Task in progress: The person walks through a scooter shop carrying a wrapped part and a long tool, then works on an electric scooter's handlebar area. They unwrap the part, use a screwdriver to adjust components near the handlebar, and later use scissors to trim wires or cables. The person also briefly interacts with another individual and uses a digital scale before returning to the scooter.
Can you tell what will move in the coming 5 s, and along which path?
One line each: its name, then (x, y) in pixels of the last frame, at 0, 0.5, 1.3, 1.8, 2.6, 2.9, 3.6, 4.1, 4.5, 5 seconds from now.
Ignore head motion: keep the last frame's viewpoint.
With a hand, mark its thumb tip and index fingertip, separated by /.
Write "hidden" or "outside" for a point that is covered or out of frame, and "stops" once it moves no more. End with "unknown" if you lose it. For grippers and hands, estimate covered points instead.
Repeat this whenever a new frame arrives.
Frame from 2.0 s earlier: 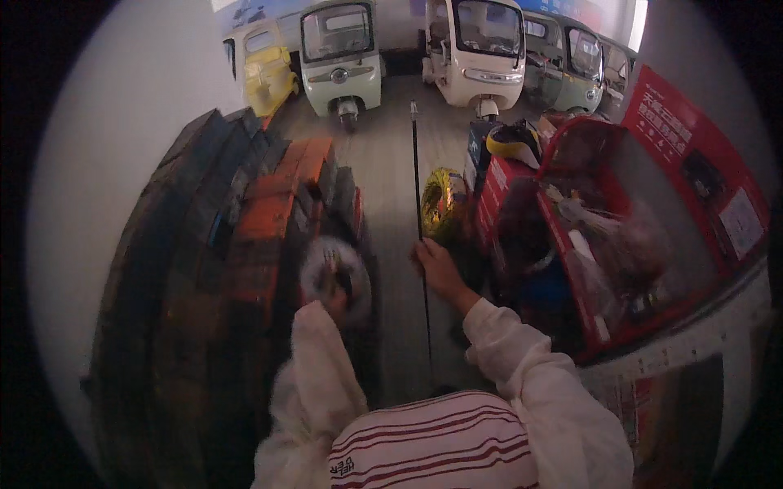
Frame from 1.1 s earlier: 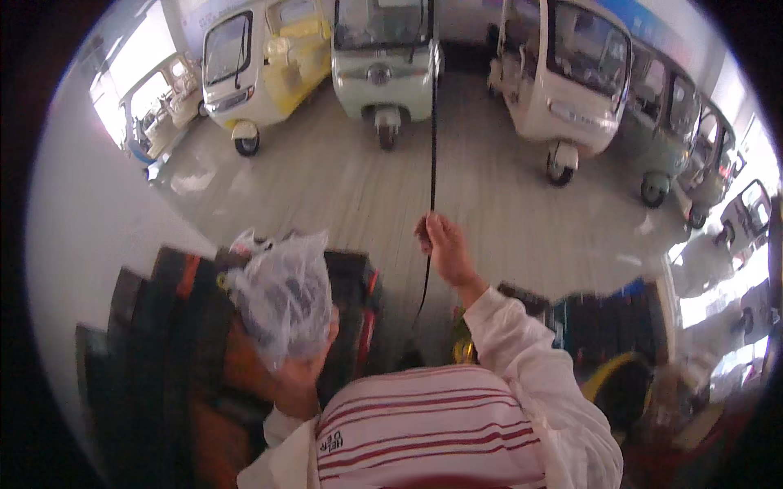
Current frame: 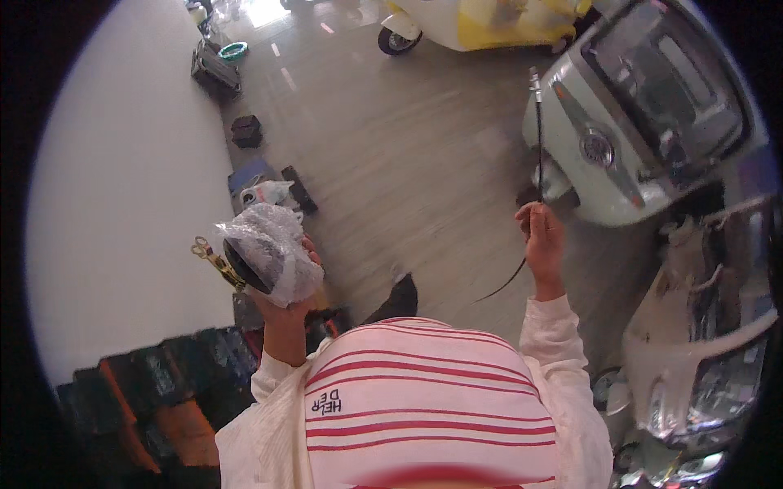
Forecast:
long black brake cable with metal ends: (540, 202) (480, 40) outside outside outside outside outside outside outside outside
bubble-wrapped black drum brake plate with brass lever: (267, 254) (307, 60) outside outside outside outside outside outside outside outside
left hand: (244, 262)/(279, 228) (286, 61)/(298, 55) outside outside outside outside outside outside outside outside
right hand: (540, 207)/(523, 221) (479, 40)/(470, 56) outside outside outside outside outside outside outside outside

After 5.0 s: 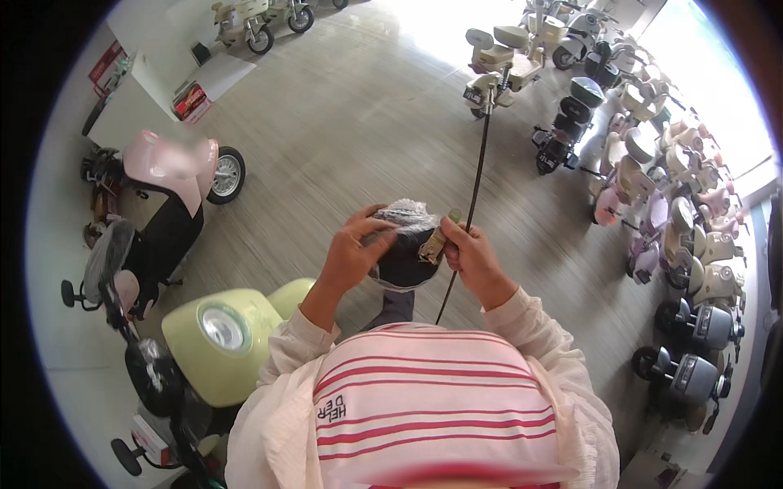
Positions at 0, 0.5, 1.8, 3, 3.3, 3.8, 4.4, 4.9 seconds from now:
long black brake cable with metal ends: (470, 220) (454, 56) outside outside outside outside outside outside
bubble-wrapped black drum brake plate with brass lever: (405, 248) (414, 68) outside outside outside outside outside outside
left hand: (393, 237)/(390, 221) (404, 57)/(409, 65) outside outside outside outside outside outside
right hand: (446, 219)/(442, 238) (442, 56)/(436, 64) outside outside outside outside outside outside

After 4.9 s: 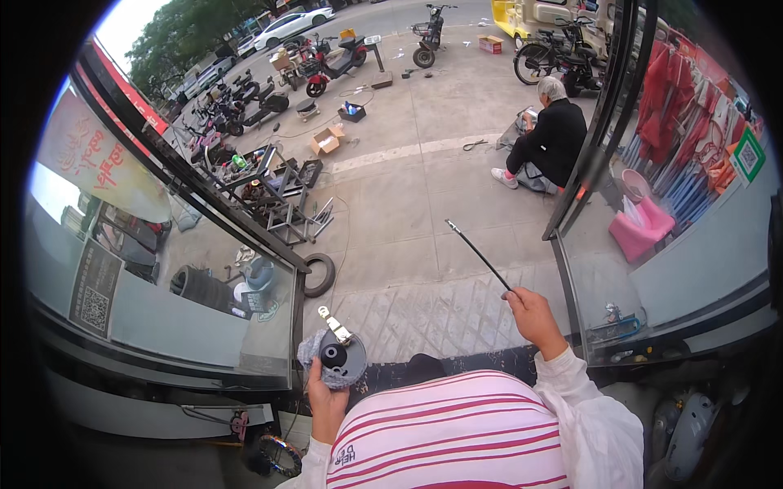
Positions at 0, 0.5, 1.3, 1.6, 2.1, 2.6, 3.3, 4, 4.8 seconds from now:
long black brake cable with metal ends: (510, 291) (487, 134) (452, 46) (450, 39) (455, 21) (445, 39) (449, 60) stops
bubble-wrapped black drum brake plate with brass lever: (335, 357) (354, 169) (367, 80) (383, 53) (377, 47) (393, 34) (406, 57) stops
silver metal axle rod: hidden hidden (435, 70) (435, 70) (435, 70) (435, 70) (434, 69) (411, 47) (412, 46)
left hand: (315, 356)/(326, 346) (342, 165)/(348, 166) (362, 77)/(364, 80) (378, 51)/(380, 53) (373, 45)/(374, 48) (390, 32)/(391, 35) (404, 56)/(404, 58) stops
right hand: (511, 295)/(510, 300) (481, 128)/(479, 136) (437, 37)/(438, 41) (440, 24)/(441, 30) (443, 9)/(445, 11) (442, 42)/(444, 41) (436, 73)/(437, 72) (415, 52)/(414, 51) (413, 54)/(415, 53)

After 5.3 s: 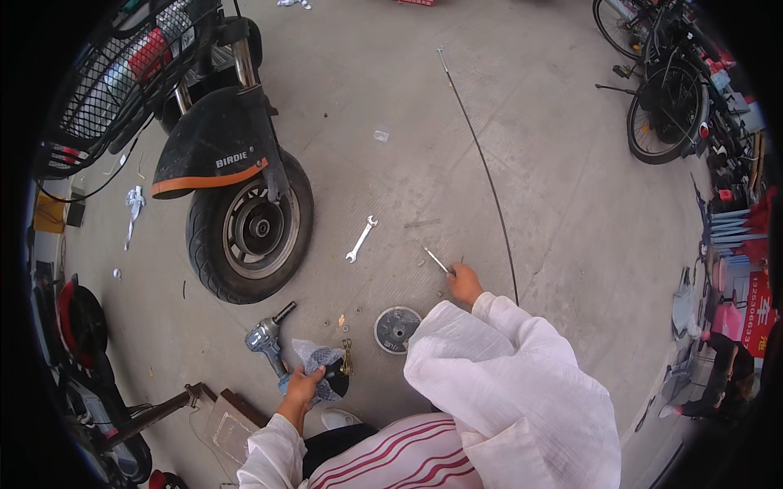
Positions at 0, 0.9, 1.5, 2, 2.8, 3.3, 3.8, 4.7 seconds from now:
long black brake cable with metal ends: (492, 189) (599, 136) hidden hidden hidden hidden hidden hidden
bubble-wrapped black drum brake plate with brass lever: (322, 372) (335, 356) (335, 356) hidden hidden hidden hidden hidden
silver metal axle rod: (439, 263) (468, 235) (468, 235) hidden hidden hidden hidden hidden
left hand: (322, 365)/(318, 360) (372, 302)/(367, 262) unknown
right hand: (449, 277)/(450, 272) (592, 155)/(583, 157) unknown

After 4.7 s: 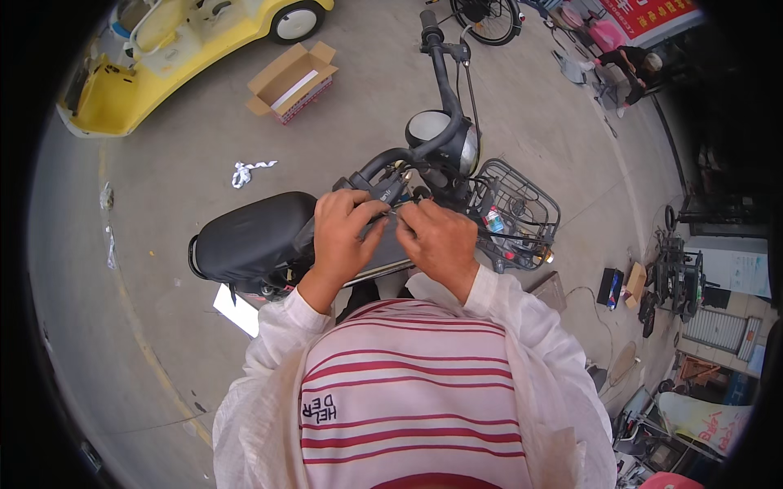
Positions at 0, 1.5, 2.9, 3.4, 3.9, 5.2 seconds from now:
long black brake cable with metal ends: (410, 220) (421, 218) (440, 191) (510, 186) (518, 174) (517, 211)
left hand: (382, 223)/(382, 207) (365, 233)/(350, 176) (396, 218)/(401, 174) (390, 209)/(390, 173) stops
right hand: (407, 223)/(410, 221) (406, 220)/(415, 216) (423, 197)/(433, 189) (414, 186)/(424, 179) (416, 181)/(424, 172) (424, 198)/(427, 193)

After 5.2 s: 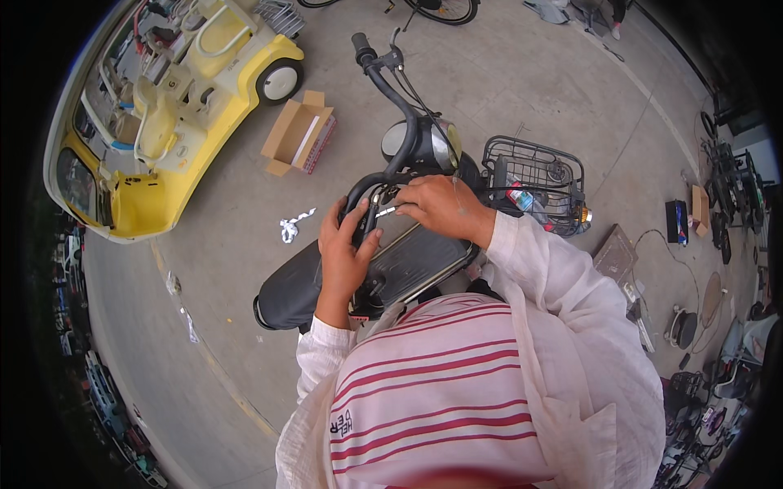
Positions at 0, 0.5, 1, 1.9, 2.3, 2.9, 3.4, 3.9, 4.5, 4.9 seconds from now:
long black brake cable with metal ends: (502, 188) (505, 213) (417, 211) (419, 207) (418, 207) (414, 208) stops
right hand: (402, 212)/(406, 205) (410, 217)/(416, 213) (380, 194)/(399, 207) (377, 189)/(389, 201) (381, 190)/(394, 195) (374, 183)/(384, 190) (379, 188)/(387, 193) (379, 192)/(383, 194) (377, 187)/(384, 193) (375, 186)/(383, 193)

